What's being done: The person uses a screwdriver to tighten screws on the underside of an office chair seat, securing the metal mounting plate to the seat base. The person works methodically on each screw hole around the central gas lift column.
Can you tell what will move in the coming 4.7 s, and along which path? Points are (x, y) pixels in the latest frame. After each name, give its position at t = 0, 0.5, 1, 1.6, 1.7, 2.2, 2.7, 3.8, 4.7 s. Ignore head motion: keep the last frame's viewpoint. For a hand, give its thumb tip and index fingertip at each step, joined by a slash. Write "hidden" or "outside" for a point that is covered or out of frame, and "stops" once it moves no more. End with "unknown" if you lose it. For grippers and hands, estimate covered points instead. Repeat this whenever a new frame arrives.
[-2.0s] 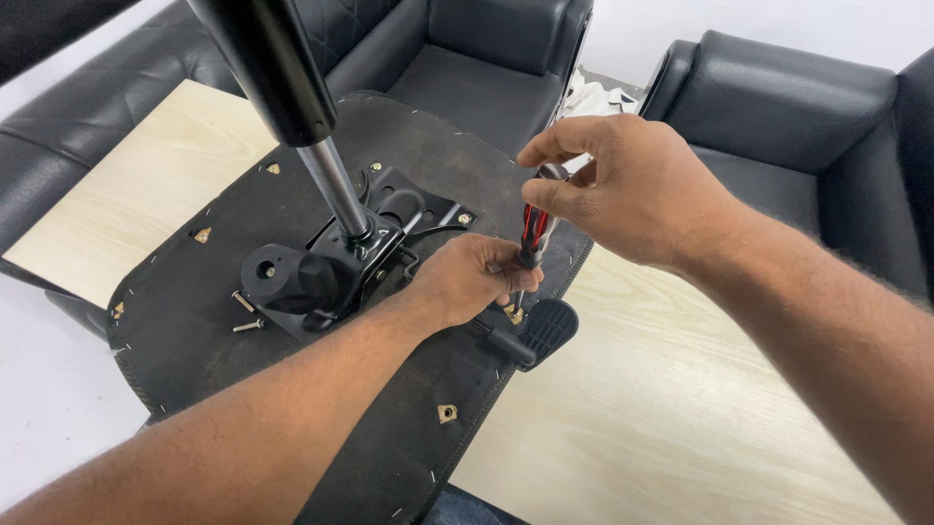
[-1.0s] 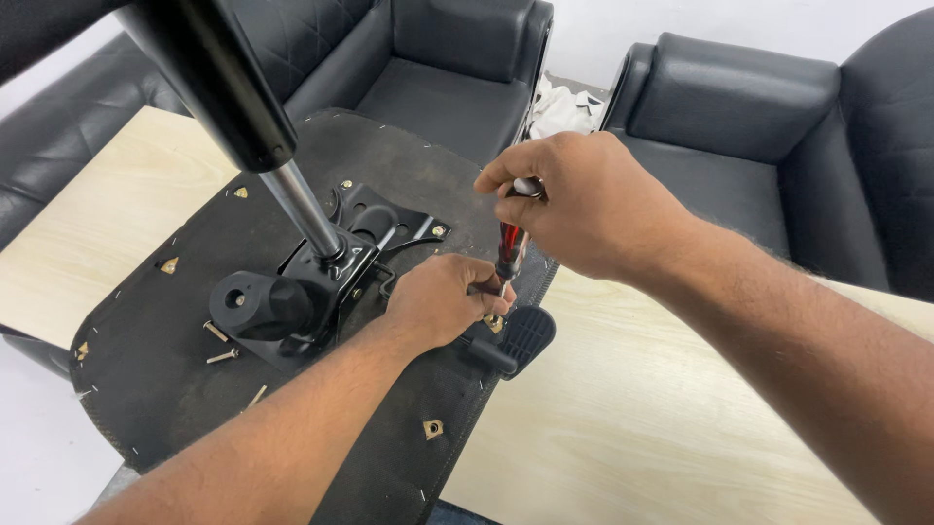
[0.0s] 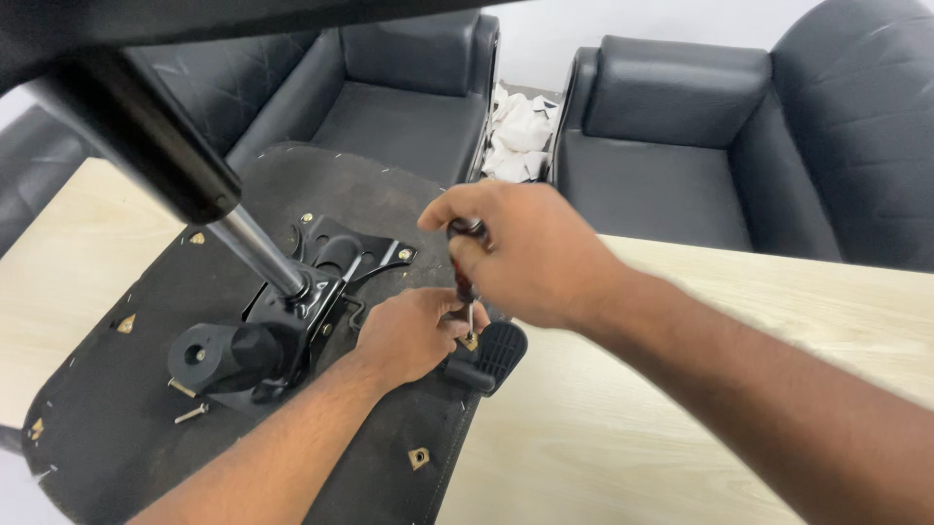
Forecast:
red and black screwdriver: (464, 277) (466, 276) (468, 276) (468, 266) (469, 266) (471, 269) (465, 270) (470, 256) (470, 262)
right hand: (464, 242)/(434, 229) (460, 246)/(436, 230) (448, 235)/(429, 225) (466, 226)/(452, 219) (468, 226)/(446, 224) (453, 225)/(442, 217) (437, 225)/(430, 224) (478, 230)/(453, 216) (455, 266)/(447, 248)

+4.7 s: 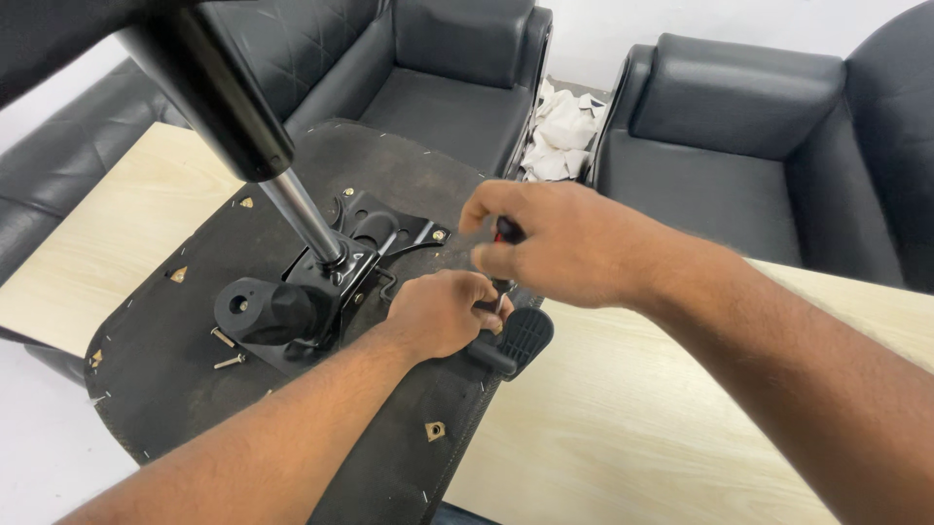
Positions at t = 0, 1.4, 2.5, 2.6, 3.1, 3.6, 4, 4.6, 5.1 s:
red and black screwdriver: (504, 248) (547, 253) (576, 240) (568, 234) (557, 238) (560, 241) (574, 231) (578, 230) (544, 255)
left hand: (501, 322)/(497, 321) (519, 330)/(497, 335) (507, 331)/(504, 334) (505, 332)/(505, 331) (504, 331)/(499, 326) (511, 339)/(500, 334) (512, 337)/(501, 327) (517, 340)/(501, 334) (514, 332)/(513, 334)
right hand: (489, 250)/(482, 232) (533, 210)/(520, 203) (593, 222)/(577, 218) (581, 217)/(557, 210) (562, 216)/(542, 216) (560, 212)/(532, 201) (567, 199)/(547, 195) (569, 195)/(547, 173) (549, 224)/(514, 202)

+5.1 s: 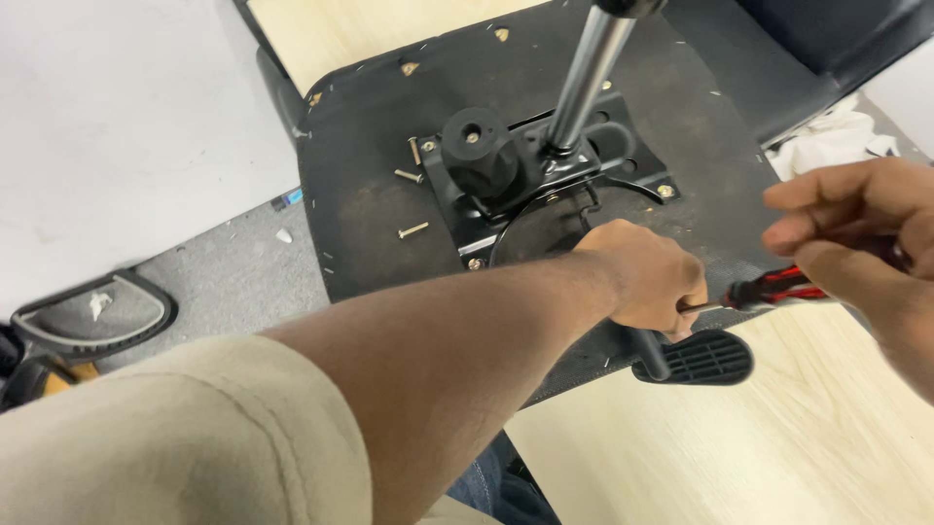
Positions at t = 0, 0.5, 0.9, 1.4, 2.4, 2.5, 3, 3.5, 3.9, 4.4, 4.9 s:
red and black screwdriver: (781, 286) (745, 306) (741, 314) (736, 310) (711, 312) (714, 310) (737, 300) (696, 296) (712, 284) (713, 280) (713, 276)
left hand: (680, 334)/(673, 333) (669, 329)/(655, 331) (660, 330)/(645, 328) (647, 339)/(623, 325) (627, 301)/(627, 311) (619, 299)/(619, 311) (618, 323)/(620, 318) (615, 328)/(614, 309) (623, 325)/(612, 309) (622, 318)/(620, 285) (616, 316)/(624, 305)
right hand: (825, 259)/(799, 208) (769, 289)/(748, 239) (771, 292)/(757, 264) (713, 307)/(724, 254) (733, 294)/(730, 267) (751, 291)/(737, 267) (752, 325)/(719, 294) (734, 266)/(720, 249) (730, 306)/(710, 254) (698, 250)/(735, 225) (676, 305)/(703, 262)

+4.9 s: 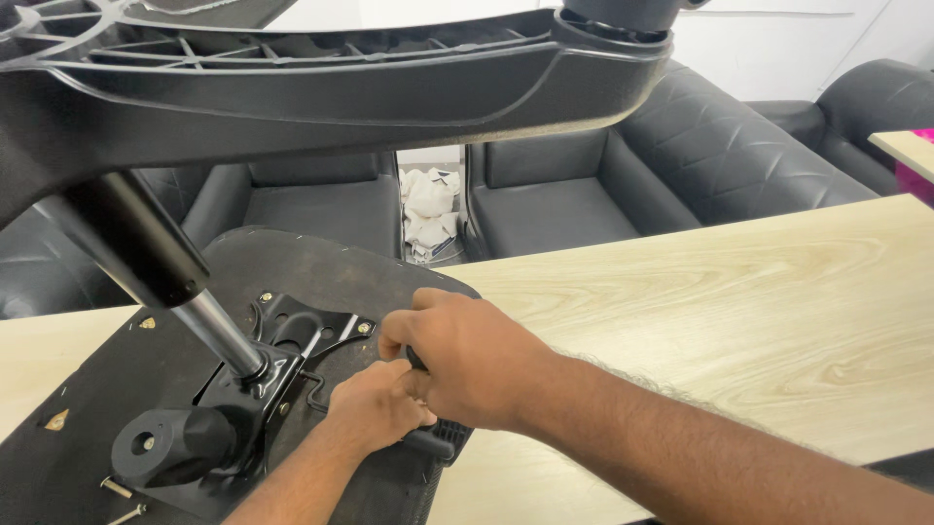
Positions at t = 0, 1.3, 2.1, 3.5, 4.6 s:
red and black screwdriver: (414, 359) (414, 358) hidden (420, 367) (420, 383)
left hand: (429, 418)/(428, 403) (434, 413)/(419, 398) (431, 408)/(417, 387) (430, 413)/(419, 409) (431, 418)/(425, 415)
right hand: (416, 397)/(402, 357) (430, 373)/(425, 345) (405, 352)/(409, 331) (427, 372)/(421, 344) (391, 337)/(406, 326)

